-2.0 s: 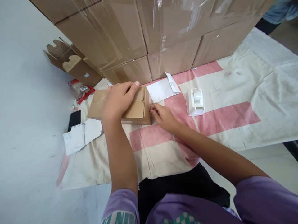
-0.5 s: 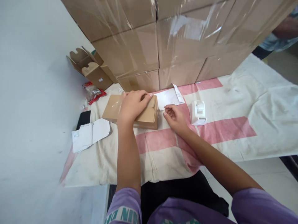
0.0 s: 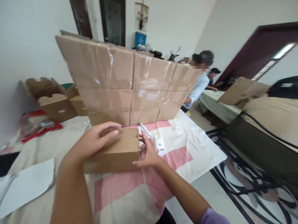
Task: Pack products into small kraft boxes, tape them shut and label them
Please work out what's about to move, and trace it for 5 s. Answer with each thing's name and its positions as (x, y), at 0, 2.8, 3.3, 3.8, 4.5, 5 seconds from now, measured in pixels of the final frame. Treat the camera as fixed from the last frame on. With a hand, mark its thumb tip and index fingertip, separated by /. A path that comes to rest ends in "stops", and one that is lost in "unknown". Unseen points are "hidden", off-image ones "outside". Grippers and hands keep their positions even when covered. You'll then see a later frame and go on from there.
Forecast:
small kraft box with tuck-in flaps: (113, 151) hidden (187, 114) stops
small kraft box with printed flap: (57, 108) (35, 104) (109, 148) (113, 147) (109, 146) (124, 160)
red snack packet: (40, 126) hidden (113, 182) (131, 202) (112, 207) (103, 170)
white label sheet: (145, 131) (145, 131) (145, 131) (145, 131) (145, 131) (130, 129)
right hand: (134, 166)/(143, 130) (44, 130)/(57, 133) (136, 155)/(139, 162) (135, 166)/(129, 152) (127, 165)/(124, 151) (139, 163)/(145, 144)

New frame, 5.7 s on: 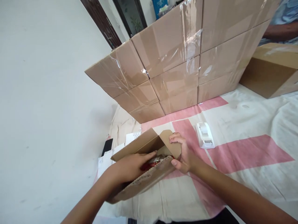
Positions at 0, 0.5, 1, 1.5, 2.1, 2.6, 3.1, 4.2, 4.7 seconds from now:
small kraft box with printed flap: (142, 168) (139, 173) (139, 163) (146, 160) (149, 159) (155, 155) (164, 131) (157, 126) (157, 126)
red snack packet: (154, 162) (142, 171) hidden hidden hidden hidden hidden hidden hidden
left hand: (148, 169)/(156, 156) (129, 210)/(127, 196) (120, 188)/(102, 185) (127, 175)/(112, 162) (124, 173)/(128, 171) (155, 172)/(147, 156) (166, 141)/(161, 130) (208, 140)/(212, 127) (211, 140)/(202, 120)
right hand: (172, 161)/(171, 141) (171, 184)/(156, 165) (163, 155)/(157, 141) (167, 152)/(162, 142) (169, 150)/(162, 151) (175, 142)/(168, 144) (218, 124)/(218, 133) (210, 130)/(215, 140) (205, 142)/(214, 147)

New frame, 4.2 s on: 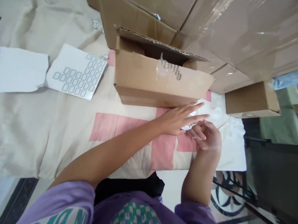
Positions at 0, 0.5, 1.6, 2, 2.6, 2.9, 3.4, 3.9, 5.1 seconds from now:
small kraft box with printed flap: (161, 75) (161, 75) (161, 75) (161, 75) (161, 75) (161, 75) (161, 75) (161, 75) (148, 82)
strip of clear tape: hidden (187, 128) (185, 130) (184, 131) (207, 130) (202, 116) (199, 120) hidden (111, 51)
left hand: (187, 125)/(207, 117) (190, 125)/(203, 105) (187, 124)/(203, 109) (188, 126)/(203, 110) (192, 134)/(199, 133) (209, 127)/(216, 113) (202, 100)/(190, 112) unknown
right hand: (204, 119)/(200, 129) (191, 127)/(194, 135) (180, 129)/(184, 142) (178, 130)/(182, 141) (208, 132)/(206, 134) (215, 118)/(208, 119) (187, 117)/(189, 116) unknown

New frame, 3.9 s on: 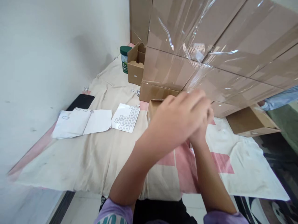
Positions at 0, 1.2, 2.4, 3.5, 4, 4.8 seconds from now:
small kraft box with printed flap: (155, 110) (179, 118) (179, 119) (179, 121) (179, 121) (181, 121)
left hand: (200, 111)/(201, 116) (161, 112)/(160, 111) (163, 113)/(163, 106) (165, 119)/(169, 111) (163, 119)/(170, 111) (166, 115)/(170, 110)

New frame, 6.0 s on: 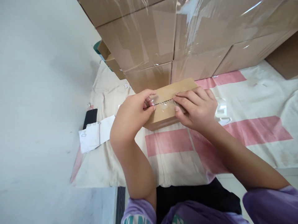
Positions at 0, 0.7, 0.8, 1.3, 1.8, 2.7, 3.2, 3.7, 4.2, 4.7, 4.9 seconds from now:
strip of clear tape: (152, 101) (152, 103) (152, 101) (153, 102) (152, 102) (146, 110) (146, 105) (148, 104) (149, 104) (149, 102) (149, 101)
left hand: (151, 108)/(159, 98) (151, 107)/(157, 104) (151, 107)/(157, 100) (152, 107)/(158, 101) (149, 104)/(157, 99) (144, 109)/(150, 101) (148, 113)/(152, 101) (150, 109)/(153, 101) (148, 108)/(155, 100) (149, 104)/(152, 99) (149, 103)/(152, 99)

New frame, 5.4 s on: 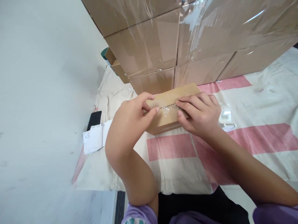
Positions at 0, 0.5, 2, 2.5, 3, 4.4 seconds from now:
strip of clear tape: (154, 106) (151, 108) (150, 111) stops
left hand: (158, 107)/(157, 103) (149, 113)/(156, 104) (148, 116)/(154, 108) (148, 114)/(153, 105) (150, 114)/(151, 104) (149, 114)/(152, 109)

